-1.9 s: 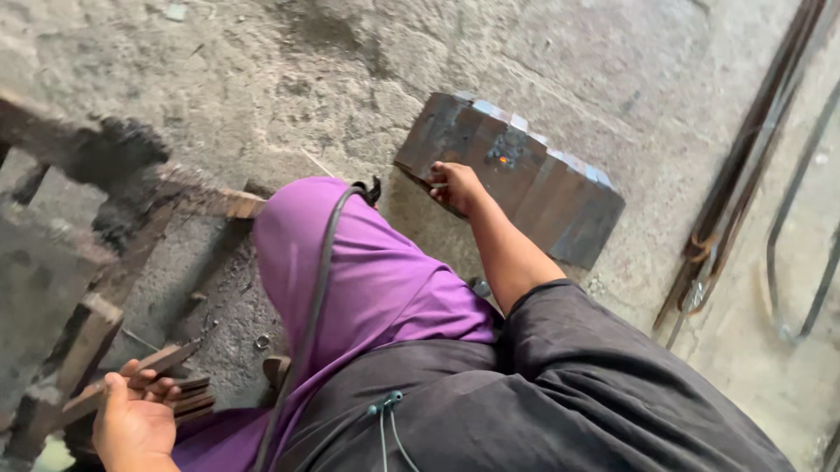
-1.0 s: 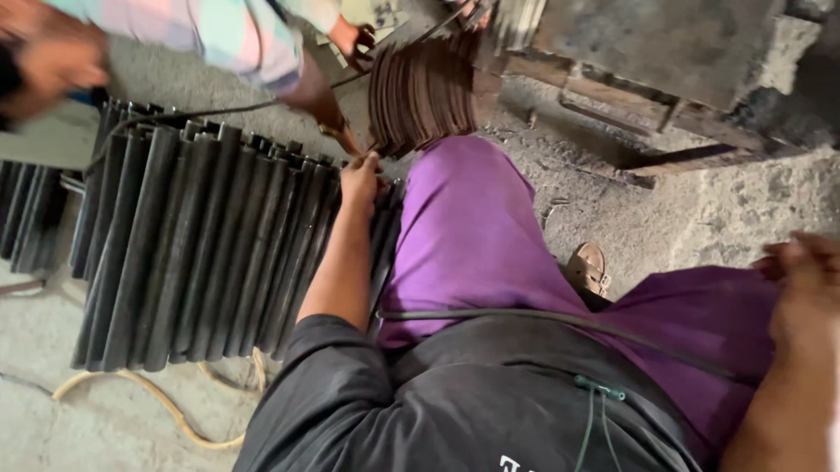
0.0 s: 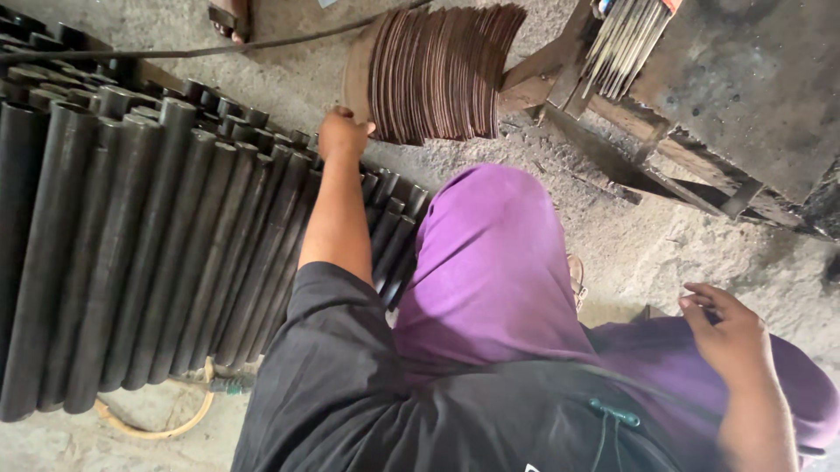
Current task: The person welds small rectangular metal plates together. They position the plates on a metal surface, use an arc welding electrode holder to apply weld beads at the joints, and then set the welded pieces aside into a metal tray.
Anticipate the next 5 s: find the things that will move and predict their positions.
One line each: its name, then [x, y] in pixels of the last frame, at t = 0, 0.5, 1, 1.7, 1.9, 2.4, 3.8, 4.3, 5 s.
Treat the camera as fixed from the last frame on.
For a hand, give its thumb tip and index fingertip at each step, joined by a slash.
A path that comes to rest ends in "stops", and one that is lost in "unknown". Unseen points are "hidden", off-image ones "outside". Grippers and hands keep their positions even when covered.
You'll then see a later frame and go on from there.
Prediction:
curved rusty metal plate: [356, 72] [356, 80] [357, 76] [338, 46] [314, 63] outside [683, 65] [685, 78] [691, 75]
left hand: [373, 125]/[349, 113] [369, 137]/[346, 110] [376, 136]/[365, 97] [321, 79]/[316, 71] [293, 86]/[289, 80] [299, 75]/[301, 56] [595, 136]/[637, 125] [601, 149]/[642, 137] [606, 162]/[643, 134]
right hand: [683, 303]/[691, 286] [684, 305]/[691, 287] [688, 303]/[693, 284] [703, 326]/[715, 306] [730, 336]/[744, 320] [726, 322]/[742, 307] outside outside outside

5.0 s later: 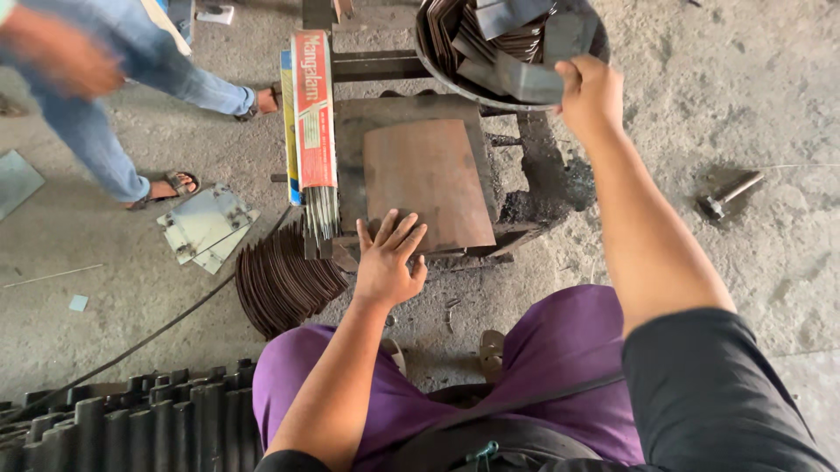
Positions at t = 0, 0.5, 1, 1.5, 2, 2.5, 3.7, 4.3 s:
small bent grey metal strip: [530, 81] [468, 246] [434, 229] stops
red and black electrode holder: hidden hidden hidden hidden hidden hidden [600, 273] [582, 264]
black welding cable: [518, 403] [518, 403] [518, 403] [530, 386] [538, 389] [587, 334] [462, 358] [463, 351]
left hand: [418, 258]/[422, 229] [483, 272]/[480, 264] [427, 250]/[430, 240] stops
right hand: [559, 63]/[556, 72] [522, 248]/[504, 248] [637, 279]/[636, 271] [650, 323]/[631, 328] [650, 296]/[653, 292] [807, 185]/[808, 178] [574, 299]/[582, 266] [537, 294]/[570, 278]

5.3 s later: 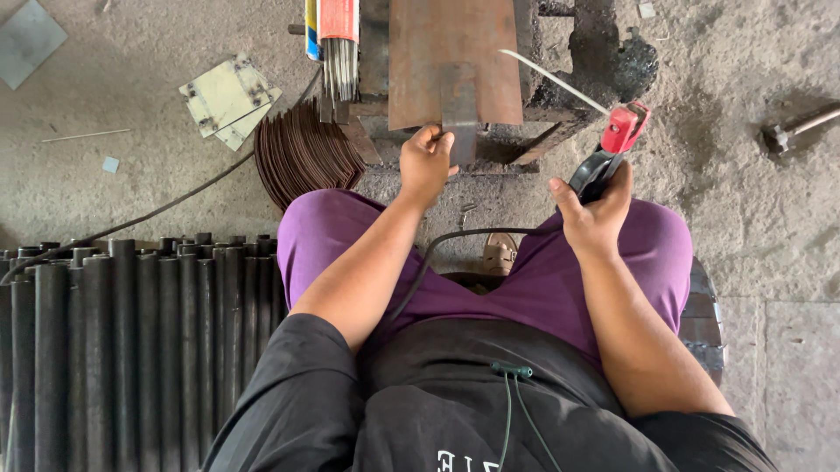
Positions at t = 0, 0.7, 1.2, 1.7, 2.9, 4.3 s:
red and black electrode holder: [609, 155] [667, 166] [681, 171] [655, 142] [627, 153] [625, 153]
black welding cable: [466, 232] [466, 263] [459, 241] [454, 223] stops
left hand: [451, 135]/[452, 131] [336, 268]/[339, 250] [303, 248]/[299, 244] [392, 197]/[386, 181] [451, 132]/[456, 133] [453, 131]/[454, 133]
right hand: [555, 180]/[594, 168] [696, 152]/[653, 157] [692, 157]/[662, 166] [612, 153]/[633, 150] [576, 174]/[612, 154] [571, 179]/[611, 167]

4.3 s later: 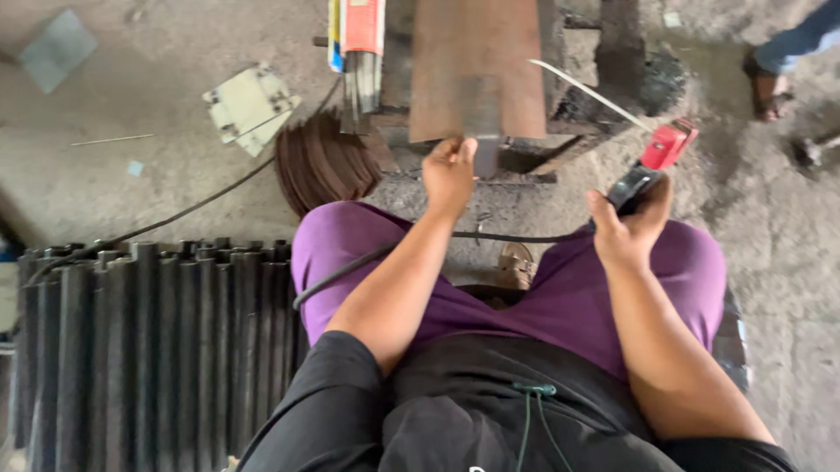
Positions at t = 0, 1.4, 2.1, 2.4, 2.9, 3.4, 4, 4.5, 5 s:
red and black electrode holder: [650, 168] [630, 176] [628, 178] [625, 179] [625, 179] [622, 179] [616, 182] [620, 180] [596, 186]
right hand: [593, 193]/[634, 182] [572, 197]/[620, 180] [572, 198]/[620, 178] [571, 199]/[617, 181] [569, 200]/[615, 183] [569, 200]/[614, 186] [564, 204]/[611, 184] [566, 202]/[610, 184] [552, 205]/[605, 171]

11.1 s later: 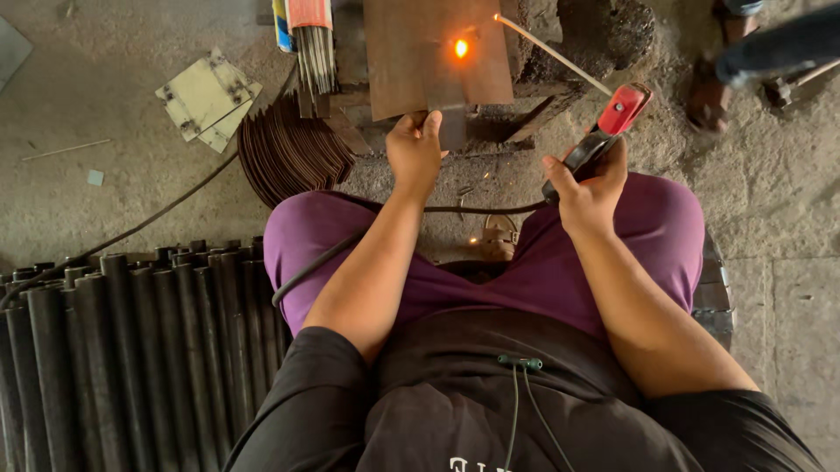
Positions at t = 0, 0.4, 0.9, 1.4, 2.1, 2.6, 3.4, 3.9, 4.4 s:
curved rusty metal plate: [437, 46] [437, 46] [442, 31] [441, 34] [448, 39] stops
small bent grey metal strip: [446, 98] [452, 96] [461, 89] [463, 92] [470, 92] stops
red and black electrode holder: [600, 139] [610, 143] [506, 182] [415, 225] [404, 220] [403, 217] stops
black welding cable: [446, 210] [447, 216] [432, 230] [328, 250] [330, 247] stops
left hand: [435, 112]/[438, 119] [441, 109]/[441, 105] [460, 139]/[449, 148] [467, 141]/[452, 158] [470, 141]/[475, 166] stops
right hand: [548, 158]/[588, 134] [562, 161]/[594, 139] [498, 219]/[515, 176] [428, 257]/[420, 212] [418, 248]/[411, 207] [415, 244]/[407, 204] [419, 242]/[413, 200] stops

